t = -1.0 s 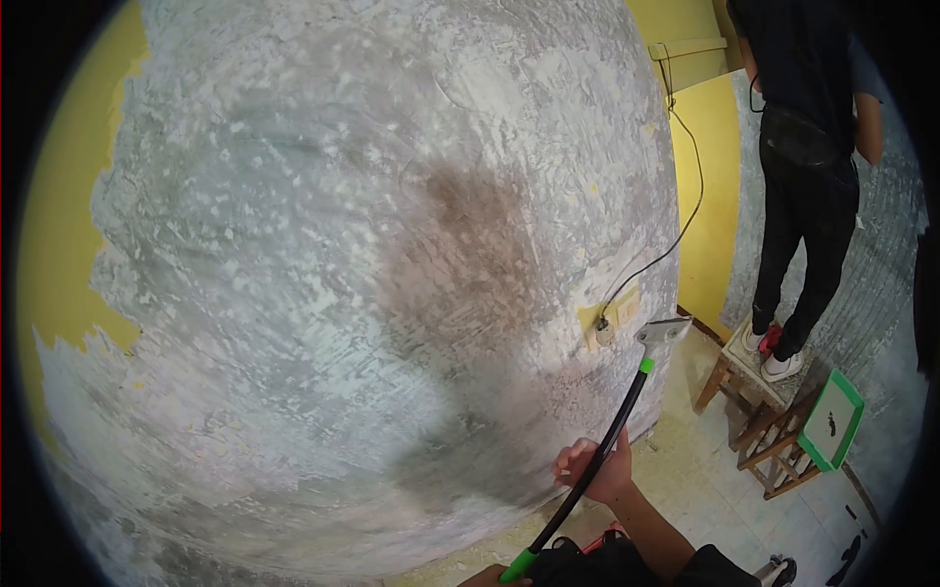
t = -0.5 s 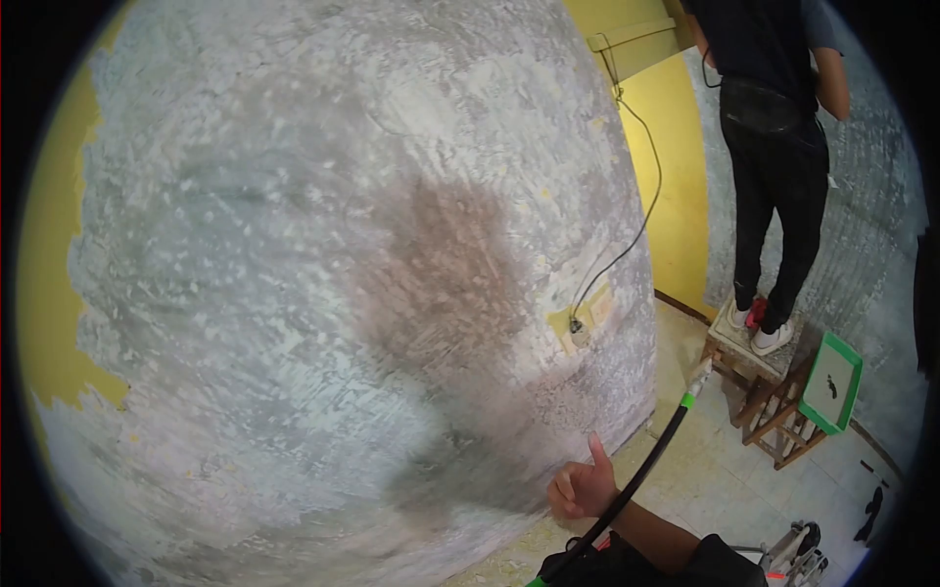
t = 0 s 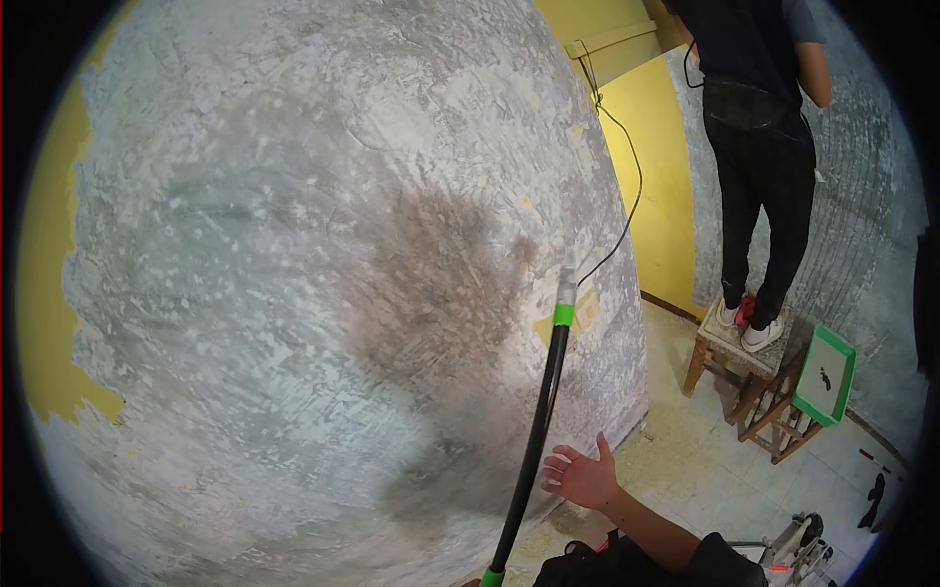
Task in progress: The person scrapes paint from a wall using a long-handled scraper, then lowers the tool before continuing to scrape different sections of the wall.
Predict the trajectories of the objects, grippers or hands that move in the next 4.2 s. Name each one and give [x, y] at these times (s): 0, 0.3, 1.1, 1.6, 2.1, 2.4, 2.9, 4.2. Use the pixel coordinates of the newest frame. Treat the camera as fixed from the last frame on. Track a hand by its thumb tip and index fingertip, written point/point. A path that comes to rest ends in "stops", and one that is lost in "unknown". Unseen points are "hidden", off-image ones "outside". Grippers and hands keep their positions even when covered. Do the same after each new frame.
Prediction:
long-handled black and green scraper: [540, 426] [579, 466] [521, 402] [528, 400] [518, 384] [509, 390] [501, 398] [488, 395]
left hand: outside outside [509, 547]/[496, 549] [510, 539]/[514, 557] [494, 532]/[505, 558] [481, 535]/[491, 562] [485, 530]/[488, 559] [464, 546]/[482, 561]
right hand: [602, 431]/[555, 448] [594, 433]/[549, 454] [538, 364]/[506, 391] [540, 367]/[517, 386] [529, 340]/[515, 365] [522, 340]/[508, 366] [517, 334]/[503, 362] [494, 286]/[492, 312]

